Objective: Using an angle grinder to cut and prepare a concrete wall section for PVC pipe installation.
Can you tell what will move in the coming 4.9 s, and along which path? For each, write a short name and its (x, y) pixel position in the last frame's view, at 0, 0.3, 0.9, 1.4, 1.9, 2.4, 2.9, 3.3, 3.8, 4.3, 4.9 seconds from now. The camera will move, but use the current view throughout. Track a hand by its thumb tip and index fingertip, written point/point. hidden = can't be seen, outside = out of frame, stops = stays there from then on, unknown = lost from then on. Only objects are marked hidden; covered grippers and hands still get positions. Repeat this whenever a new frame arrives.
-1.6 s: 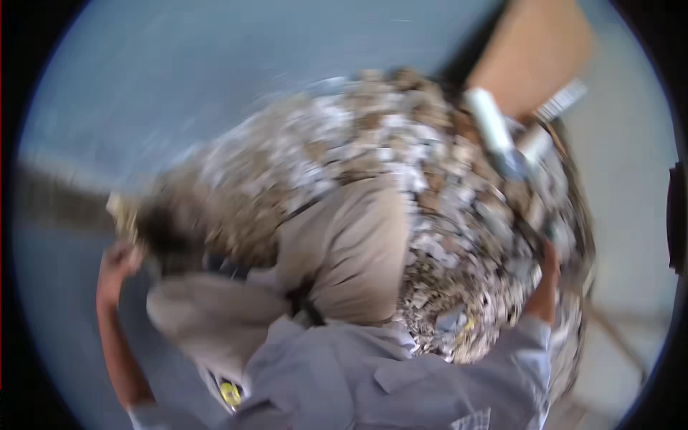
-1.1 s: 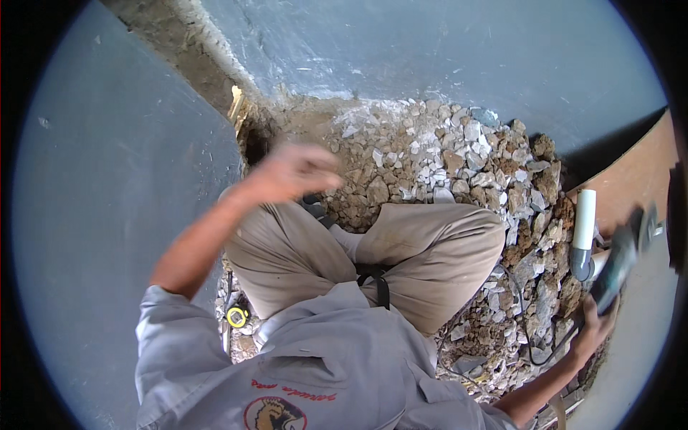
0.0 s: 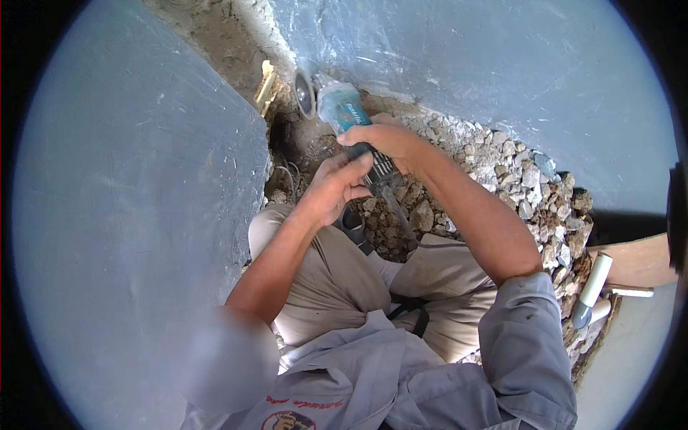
teal corded angle grinder: (350, 123) (353, 121) (482, 105) (373, 99) (325, 126) (333, 130) (346, 140) (346, 141) (353, 141) (342, 136) (303, 149)
left hand: (368, 156)/(374, 157) (377, 158)/(380, 146) (485, 110)/(497, 93) (394, 132)/(396, 133) (345, 163)/(343, 156) (356, 184)/(341, 160) (365, 195)/(349, 168) (378, 196)/(353, 162) (382, 195)/(356, 161) (366, 216)/(346, 198) (372, 236)/(377, 210)
right hand: (344, 135)/(348, 144) (344, 142)/(362, 135) (531, 248)/(537, 226) (540, 220)/(543, 238) (311, 145)/(317, 147) (322, 147)/(326, 149) (342, 154)/(342, 159) (351, 154)/(351, 157) (356, 155)/(357, 155) (343, 156)/(346, 154) (302, 159)/(307, 159)

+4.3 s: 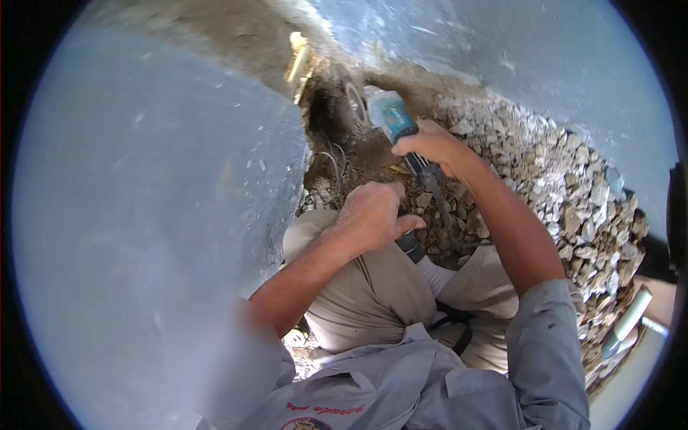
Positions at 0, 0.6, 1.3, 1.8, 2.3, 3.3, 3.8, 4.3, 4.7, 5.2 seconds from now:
teal corded angle grinder: (398, 126) (351, 128) (334, 125) (332, 120) (332, 118) (319, 118) stops
left hand: (422, 225)/(400, 201) (427, 250)/(435, 219) (427, 255)/(434, 240) (432, 257)/(435, 240) (434, 262)/(437, 245) (437, 249)/(445, 233) (438, 242)/(443, 226) (435, 246)/(442, 227) (437, 244)/(442, 227) (430, 253)/(437, 236)
right hand: (398, 148)/(401, 143) (349, 140)/(355, 139) (329, 129)/(329, 128) (325, 122)/(325, 122) (327, 125)/(327, 125) (322, 136)/(323, 133) stops

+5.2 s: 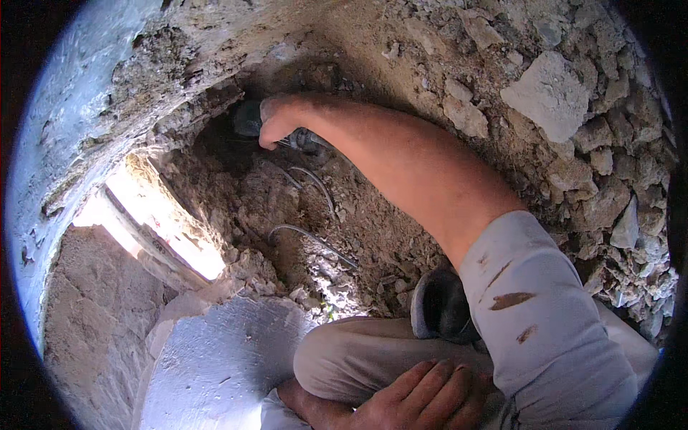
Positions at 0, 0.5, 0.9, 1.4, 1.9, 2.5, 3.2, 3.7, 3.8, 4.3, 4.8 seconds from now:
left hand: (449, 424)/(472, 391) (451, 418)/(470, 386) (450, 418)/(469, 387) (449, 419)/(471, 384) (452, 423)/(470, 391) (455, 414)/(471, 387) (456, 419)/(475, 387) (453, 416)/(476, 385) (454, 415)/(476, 383) stops

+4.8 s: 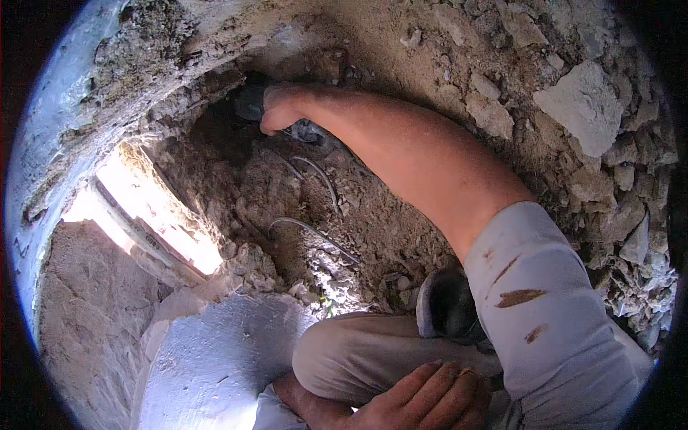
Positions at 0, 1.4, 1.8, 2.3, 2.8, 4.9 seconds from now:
right hand: (271, 135)/(280, 120) (270, 134)/(277, 120) (273, 135)/(279, 120) (280, 133)/(284, 120) (276, 134)/(282, 120) (270, 120)/(283, 110)

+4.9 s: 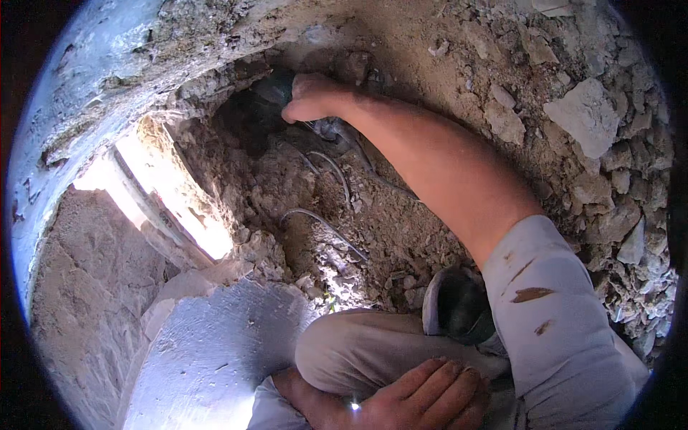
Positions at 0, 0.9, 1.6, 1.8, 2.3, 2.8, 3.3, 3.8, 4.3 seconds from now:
teal corded angle grinder: (283, 91) (281, 93) (274, 96) (276, 96) (280, 96) (279, 104) (281, 106) (283, 106) (277, 99)
right hand: (288, 116)/(300, 108) (286, 122)/(298, 101) (284, 120)/(299, 107) (284, 123)/(297, 110) (286, 125)/(301, 113) (271, 125)/(274, 113) (274, 130)/(282, 120) (281, 129)/(289, 115) (271, 121)/(277, 111)

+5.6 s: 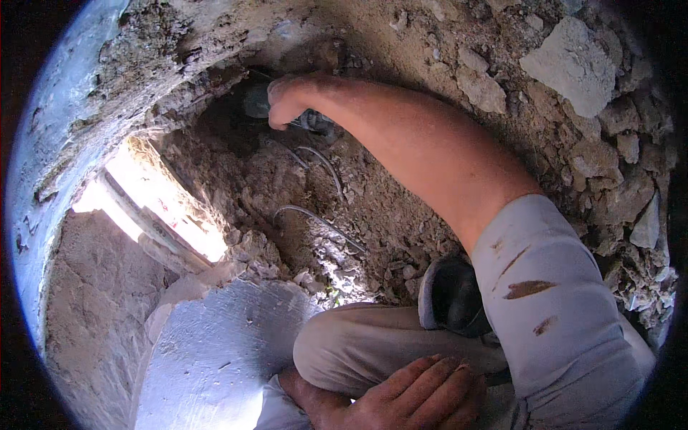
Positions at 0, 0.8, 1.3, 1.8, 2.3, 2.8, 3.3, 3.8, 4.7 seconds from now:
left hand: (451, 420)/(476, 384) (458, 416)/(477, 386) (454, 415)/(474, 389) (458, 415)/(479, 386) (449, 418)/(475, 381) (449, 417)/(480, 385) (459, 410)/(479, 381) (456, 416)/(477, 383) (457, 406)/(477, 378)

